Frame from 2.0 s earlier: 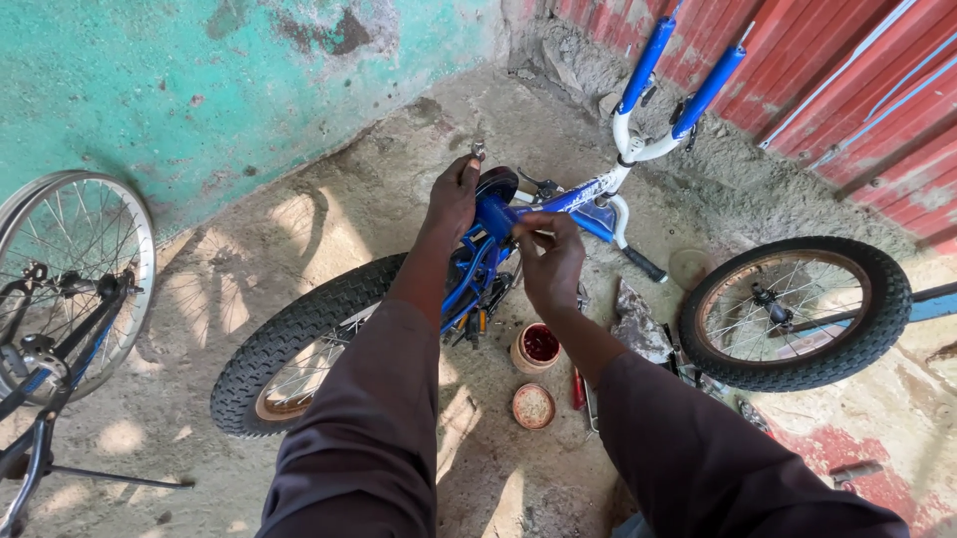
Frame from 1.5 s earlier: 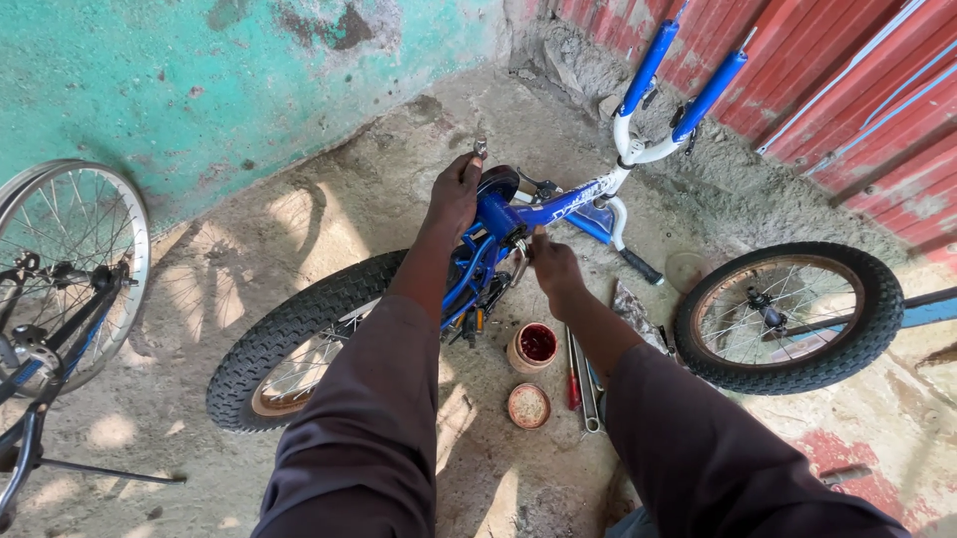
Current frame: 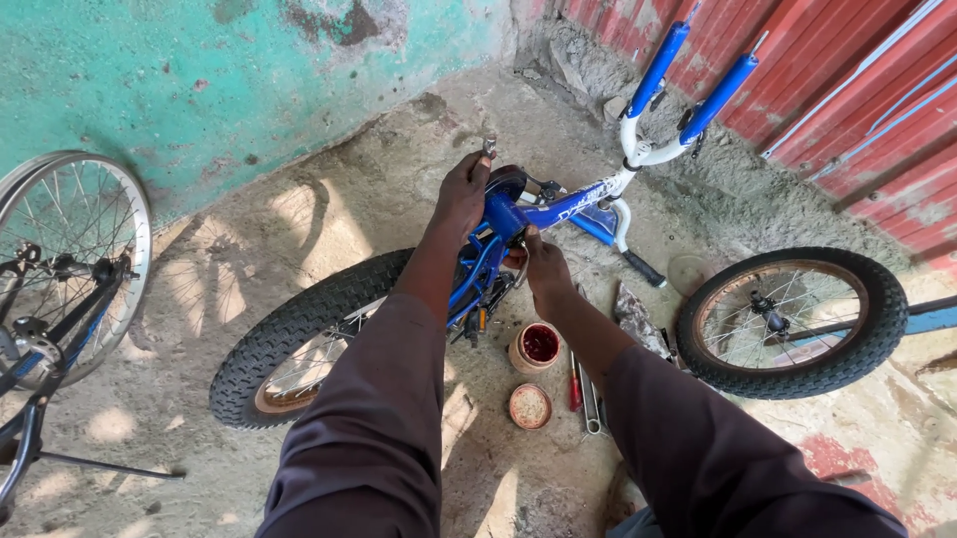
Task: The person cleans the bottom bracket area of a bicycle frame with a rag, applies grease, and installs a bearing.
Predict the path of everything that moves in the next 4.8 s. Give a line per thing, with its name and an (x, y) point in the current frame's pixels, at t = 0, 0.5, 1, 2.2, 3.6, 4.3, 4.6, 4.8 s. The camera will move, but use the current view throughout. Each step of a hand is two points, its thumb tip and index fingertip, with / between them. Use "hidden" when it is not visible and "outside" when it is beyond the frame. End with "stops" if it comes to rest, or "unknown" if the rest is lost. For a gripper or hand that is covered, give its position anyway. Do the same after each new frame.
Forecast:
right hand: (531, 224)/(510, 253) (534, 222)/(513, 251) (504, 258)/(531, 251) (526, 304)/(513, 285) (515, 240)/(531, 239) (513, 250)/(533, 236) (527, 227)/(527, 243) (515, 236)/(534, 232)

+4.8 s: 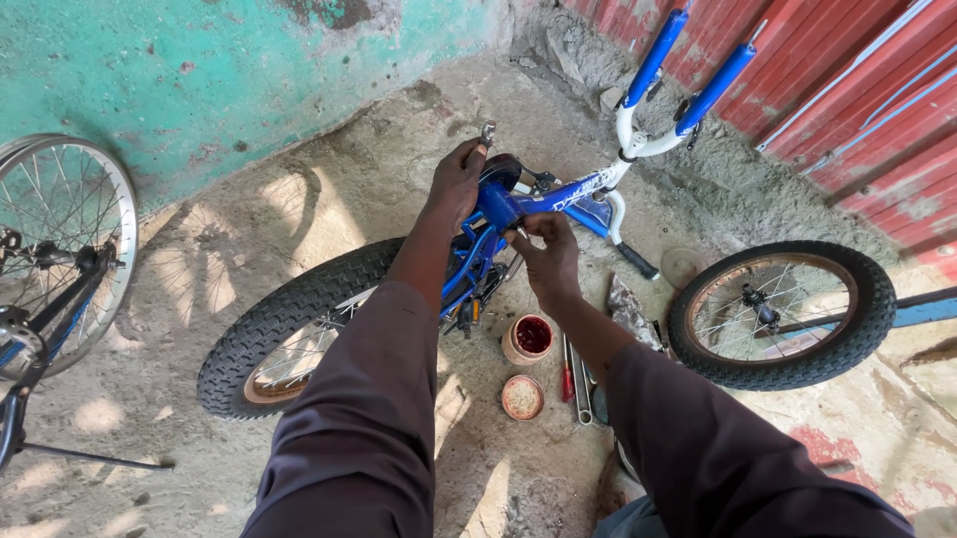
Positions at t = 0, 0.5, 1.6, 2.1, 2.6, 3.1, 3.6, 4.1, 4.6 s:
right hand: (511, 228)/(530, 225) (509, 232)/(530, 229) (517, 223)/(530, 230) (505, 241)/(528, 228) (511, 230)/(529, 227) (509, 262)/(511, 262) (516, 263)/(520, 263) stops

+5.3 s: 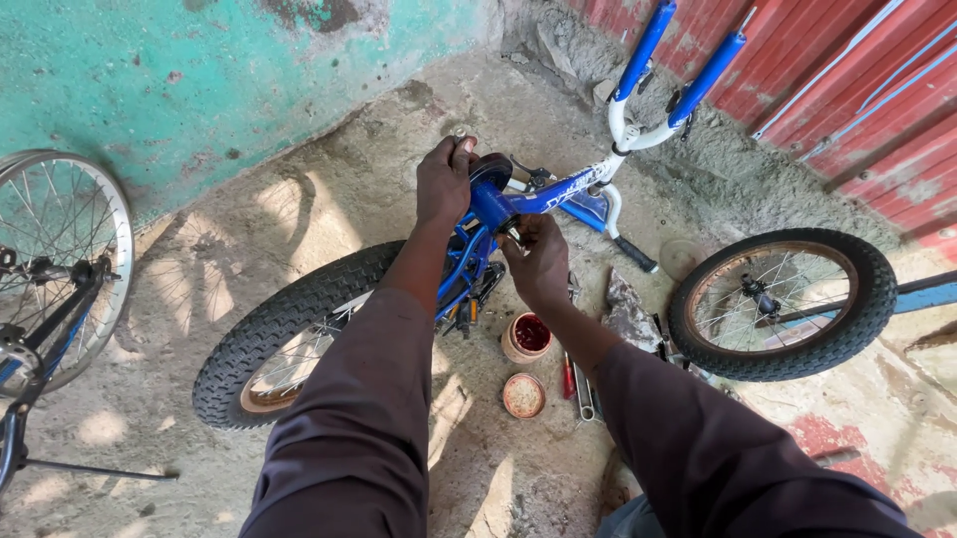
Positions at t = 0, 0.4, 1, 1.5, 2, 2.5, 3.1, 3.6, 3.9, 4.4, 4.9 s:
metal crank with black chainring: (487, 167) (487, 167) (486, 166) (487, 167) (488, 169) (487, 167) (487, 168) (487, 166) (488, 165) (494, 180) (507, 247)
left hand: (463, 141)/(474, 143) (459, 142)/(473, 142) (460, 143)/(474, 144) (461, 142)/(474, 143) (462, 143)/(476, 145) (461, 142)/(474, 143) (463, 141)/(475, 145) (465, 139)/(476, 144) (464, 136)/(475, 140) (472, 155)/(479, 162) (509, 215)/(513, 225)
right hand: (500, 238)/(522, 229) (500, 234)/(518, 232) (501, 232)/(516, 231) (504, 228)/(520, 234) (506, 232)/(519, 235) (501, 234)/(518, 236) (502, 229)/(516, 237) (507, 224)/(521, 226) (512, 216)/(517, 228) (550, 244)/(554, 250) (566, 360)/(589, 350)

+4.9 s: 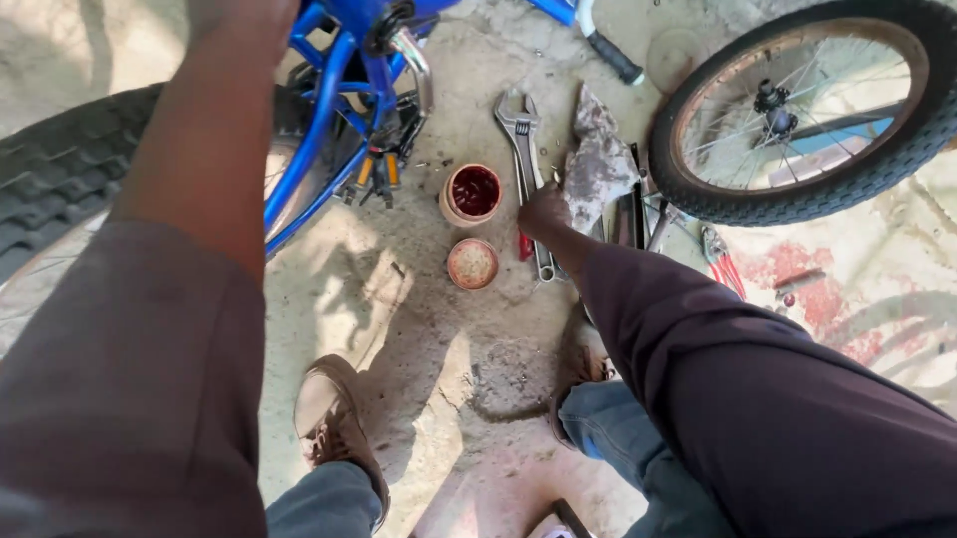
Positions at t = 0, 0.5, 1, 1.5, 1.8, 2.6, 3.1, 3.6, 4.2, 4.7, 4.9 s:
large adjustable wrench: (528, 176) (527, 168) (547, 156) (532, 194) (470, 267) (305, 288) (306, 262) (327, 239) (338, 224) (360, 207) (362, 209)
metal crank with black chainring: (416, 67) (420, 43) outside outside outside outside outside outside stops
left hand: (407, 1)/(421, 23) outside outside outside outside outside outside outside outside outside outside
right hand: (528, 206)/(554, 190) (514, 215)/(550, 190) (540, 170)/(549, 170) (545, 174)/(511, 204) (456, 225)/(435, 271) (390, 147)/(317, 207) (382, 156)/(302, 201) (394, 151)/(321, 199) (395, 138)/(320, 188) (398, 136)/(333, 185) (398, 131)/(332, 171)

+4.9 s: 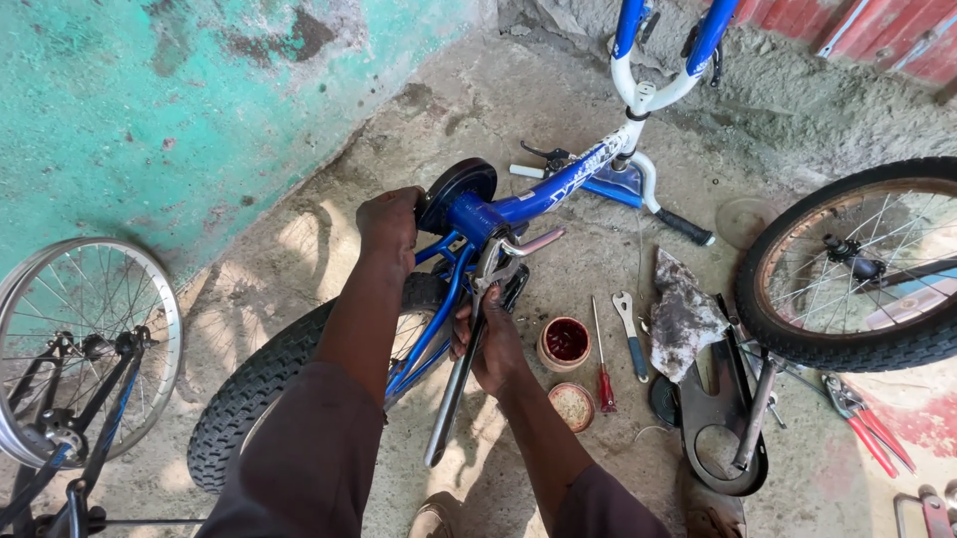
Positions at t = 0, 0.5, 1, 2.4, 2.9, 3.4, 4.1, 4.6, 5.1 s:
large adjustable wrench: (474, 335) (472, 339) (463, 339) (464, 316) (485, 305) (474, 346) (489, 351) (454, 356) (456, 331)
left hand: (418, 196)/(421, 197) (419, 188)/(421, 186) (399, 172)/(426, 181) (431, 125)/(443, 178) (430, 122)/(445, 170) (399, 143)/(431, 171) (401, 147)/(431, 173) (406, 155)/(429, 179) (405, 155)/(428, 182)
right hand: (499, 288)/(457, 314) (503, 291)/(460, 310) (502, 289)/(453, 309) (500, 280)/(453, 304) (504, 280)/(466, 306) (487, 321)/(460, 324) (501, 315)/(471, 323) (489, 299)/(446, 331) (501, 279)/(451, 308)

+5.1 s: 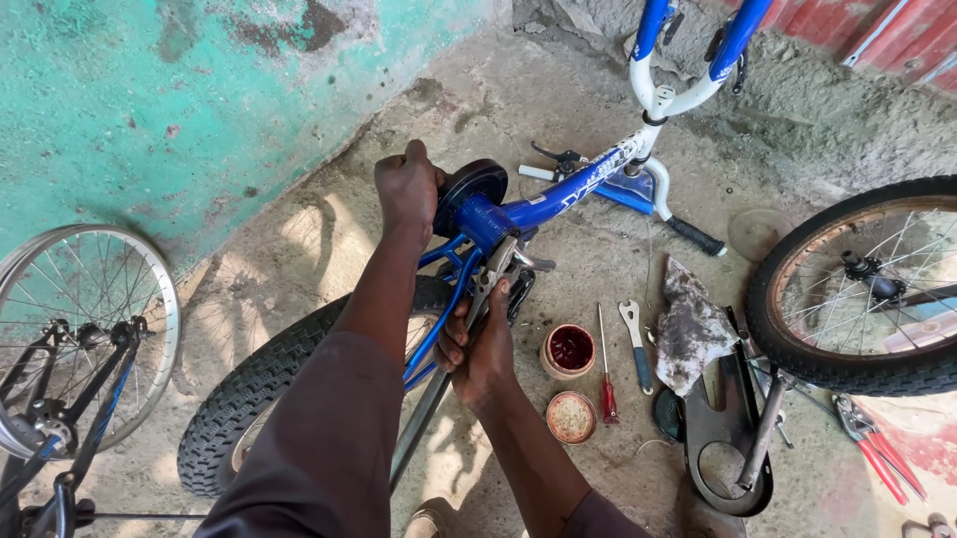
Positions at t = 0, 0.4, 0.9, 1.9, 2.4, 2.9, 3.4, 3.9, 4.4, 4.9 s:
large adjustable wrench: (464, 336) (471, 338) (482, 322) (475, 396) (499, 384) (505, 375) (502, 368) (472, 354) (463, 345) (471, 334)
left hand: (416, 151)/(440, 180) (420, 143)/(440, 175) (426, 135)/(428, 166) (392, 243)/(397, 243) (280, 101)/(346, 125) (415, 118)/(470, 165) (395, 114)/(423, 181) (419, 134)/(423, 158) (442, 130)/(452, 194) (451, 129)/(454, 190)
right hand: (512, 284)/(459, 312) (514, 283)/(464, 313) (511, 279)/(469, 309) (493, 362)/(467, 394) (521, 346)/(485, 372) (537, 338)/(501, 359) (529, 330)/(491, 354) (510, 306)/(465, 337) (513, 292)/(462, 319) (510, 282)/(462, 314)

